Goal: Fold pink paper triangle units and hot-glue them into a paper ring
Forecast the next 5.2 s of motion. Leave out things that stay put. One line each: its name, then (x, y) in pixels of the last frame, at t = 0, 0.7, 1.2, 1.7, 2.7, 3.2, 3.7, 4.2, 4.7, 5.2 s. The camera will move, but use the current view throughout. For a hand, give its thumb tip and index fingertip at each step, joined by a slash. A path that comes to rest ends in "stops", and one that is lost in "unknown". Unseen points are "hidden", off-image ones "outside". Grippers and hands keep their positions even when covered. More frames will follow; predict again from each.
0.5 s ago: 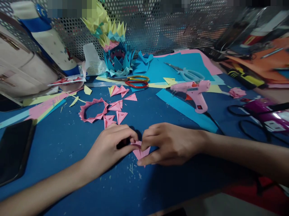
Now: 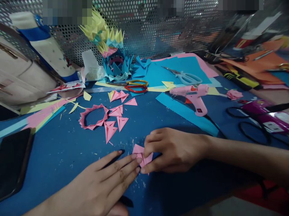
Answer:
left hand: outside/(140, 175) (133, 214)/(139, 171) (134, 215)/(139, 172) (134, 213)/(139, 172) (135, 214)/(141, 170) outside/(145, 173) outside/(146, 177) (138, 212)/(144, 170) outside/(145, 174) (138, 209)/(143, 171)
right hand: (155, 171)/(143, 171) (154, 171)/(144, 171) (155, 170)/(144, 171) (155, 171)/(144, 170) (157, 173)/(145, 173) (157, 170)/(146, 174) (150, 159)/(147, 157) (141, 152)/(144, 151) stops

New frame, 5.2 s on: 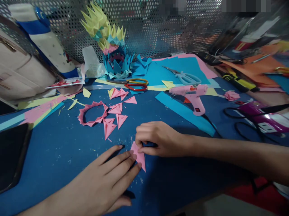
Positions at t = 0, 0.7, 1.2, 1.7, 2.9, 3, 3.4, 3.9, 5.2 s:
left hand: (136, 203)/(141, 167) (135, 202)/(141, 166) (137, 202)/(144, 166) (138, 209)/(145, 169) (141, 209)/(148, 175) (140, 210)/(148, 175) (141, 212)/(149, 174) (139, 201)/(138, 160) (133, 193)/(135, 162)
right hand: (138, 149)/(143, 148) (140, 147)/(144, 148) (140, 149)/(143, 148) (138, 148)/(142, 147) (138, 147)/(127, 142) (139, 148)/(127, 143) (139, 149)/(129, 148) (138, 150)/(135, 150) (156, 150)/(150, 152)

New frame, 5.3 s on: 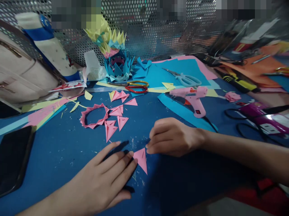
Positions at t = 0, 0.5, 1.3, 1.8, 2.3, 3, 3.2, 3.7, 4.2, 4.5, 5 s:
pink folded paper triangle: (141, 158) (142, 159) (142, 161) (145, 163) (146, 168) (143, 167) (142, 168) (145, 168) stops
left hand: (134, 193)/(138, 162) (132, 190)/(139, 164) (133, 165)/(141, 163) (135, 171)/(144, 168) (135, 167)/(139, 169) (131, 172)/(137, 171) (132, 171)/(136, 172) (132, 169)/(138, 167) (143, 187)/(142, 170) (142, 200)/(147, 170) (141, 206)/(148, 173)
right hand: (157, 152)/(150, 152) (146, 160)/(139, 148) (146, 164)/(148, 159) (144, 160)/(140, 150) (143, 156)/(144, 156) (148, 159)/(141, 156) (149, 166)/(143, 158) (148, 158)/(148, 158) (154, 174)/(151, 163) (153, 168)/(151, 163) (154, 166)/(153, 164)

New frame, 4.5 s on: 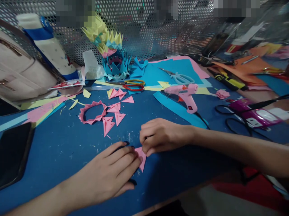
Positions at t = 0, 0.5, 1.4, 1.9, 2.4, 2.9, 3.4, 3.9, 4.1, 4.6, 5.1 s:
left hand: (137, 185)/(142, 160) (136, 191)/(143, 163) (138, 197)/(146, 162) (139, 198)/(145, 164) (139, 196)/(144, 165) (136, 199)/(143, 172) (136, 196)/(146, 165) (137, 196)/(146, 167) (135, 196)/(146, 170) (133, 194)/(144, 172) (134, 193)/(144, 171)
right hand: (147, 157)/(145, 154) (148, 156)/(147, 154) (141, 154)/(143, 151) stops

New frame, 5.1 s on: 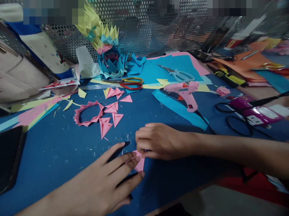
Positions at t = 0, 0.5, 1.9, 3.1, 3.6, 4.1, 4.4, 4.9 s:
left hand: (133, 199)/(144, 175) (132, 203)/(143, 178) (132, 203)/(143, 177) (130, 195)/(145, 171) (131, 202)/(144, 174) (128, 196)/(144, 180) (130, 198)/(144, 180) (128, 196)/(143, 172)
right hand: (139, 156)/(142, 152) (140, 157)/(142, 151) (140, 155)/(141, 152) (140, 155)/(141, 152) (140, 155)/(141, 152) (142, 164)/(139, 157) (142, 168)/(141, 160) (140, 160)/(140, 156)

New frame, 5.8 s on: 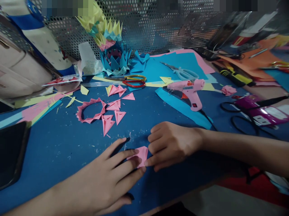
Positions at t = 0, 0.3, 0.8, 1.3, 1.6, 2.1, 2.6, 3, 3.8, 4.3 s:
left hand: (133, 197)/(146, 170) (132, 196)/(146, 170) (132, 195)/(146, 170) (133, 197)/(144, 172) (134, 199)/(145, 171) (132, 194)/(146, 167) (134, 196)/(147, 166) (134, 198)/(145, 166) (134, 199)/(145, 170) (135, 202)/(143, 174)
right hand: (155, 173)/(148, 165) (155, 167)/(147, 164) (153, 155)/(146, 151) (150, 150)/(149, 148) (148, 153)/(145, 149) (150, 157)/(147, 154) (142, 157)/(141, 150) (141, 156)/(140, 149) (148, 157)/(143, 153) (151, 165)/(145, 159)

